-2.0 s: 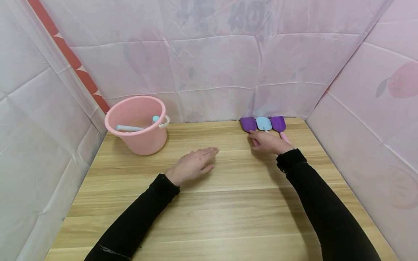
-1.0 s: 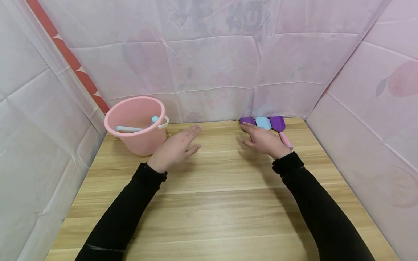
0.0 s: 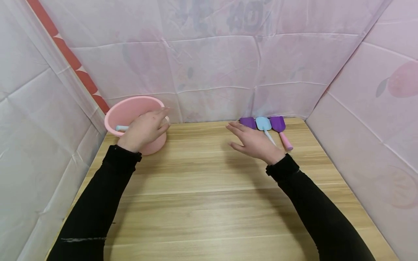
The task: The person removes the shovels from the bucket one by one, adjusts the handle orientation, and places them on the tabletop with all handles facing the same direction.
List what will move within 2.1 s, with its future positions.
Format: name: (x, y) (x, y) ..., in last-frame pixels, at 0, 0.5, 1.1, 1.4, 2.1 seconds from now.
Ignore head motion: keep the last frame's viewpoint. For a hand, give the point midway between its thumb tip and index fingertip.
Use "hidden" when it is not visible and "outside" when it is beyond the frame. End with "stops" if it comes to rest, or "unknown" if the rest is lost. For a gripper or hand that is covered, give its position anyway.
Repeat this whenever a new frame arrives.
light blue pointed toy shovel: hidden hidden (155, 118) (152, 116) (144, 116)
left hand: (173, 115) (159, 121) (157, 123) (150, 119) (147, 119)
right hand: (235, 135) (232, 138) (230, 140) (229, 141) (219, 149)

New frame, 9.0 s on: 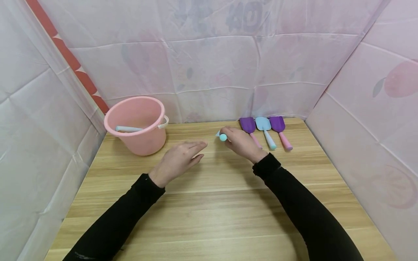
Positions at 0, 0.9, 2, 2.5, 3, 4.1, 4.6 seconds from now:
light blue pointed toy shovel: (222, 136) (229, 133) (232, 129) (235, 128) (233, 130) (232, 121) (232, 121)
left hand: (211, 152) (212, 163) (211, 165) (210, 166) (209, 167) (193, 135) (170, 118)
right hand: (230, 138) (234, 135) (239, 137) (249, 134) (243, 140) (229, 132) (221, 133)

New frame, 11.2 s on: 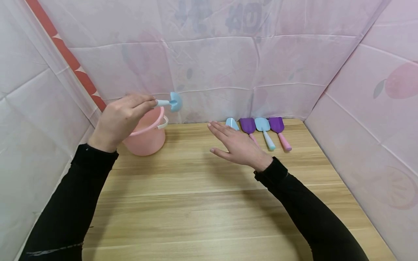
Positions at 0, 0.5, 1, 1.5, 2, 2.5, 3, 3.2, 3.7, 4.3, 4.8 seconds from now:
light blue square toy shovel: (166, 103) (180, 115) (192, 126) (202, 140) (205, 142) (206, 142) (208, 142) (209, 142) (211, 137) (214, 132) (215, 132)
left hand: (156, 103) (170, 115) (181, 127) (194, 138) (200, 143) (205, 145) (209, 147) (210, 148) (212, 147) (208, 148) (204, 149)
right hand: (216, 138) (216, 137) (214, 136) (209, 140) (210, 144) (213, 143) (214, 144) (213, 144) (217, 140) (221, 135) (220, 134)

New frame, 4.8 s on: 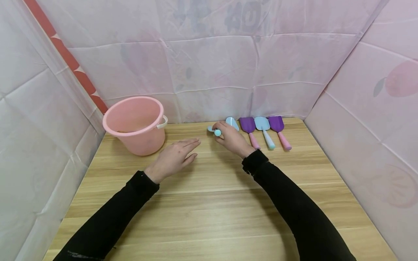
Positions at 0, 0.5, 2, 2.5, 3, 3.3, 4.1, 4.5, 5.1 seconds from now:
left hand: (204, 149) (204, 151) (203, 153) (198, 147) (187, 130) (176, 120) (153, 121) (148, 129) (144, 135)
right hand: (220, 134) (220, 136) (217, 143) (216, 138) (215, 134) (215, 134) (211, 136) (208, 141) (204, 148)

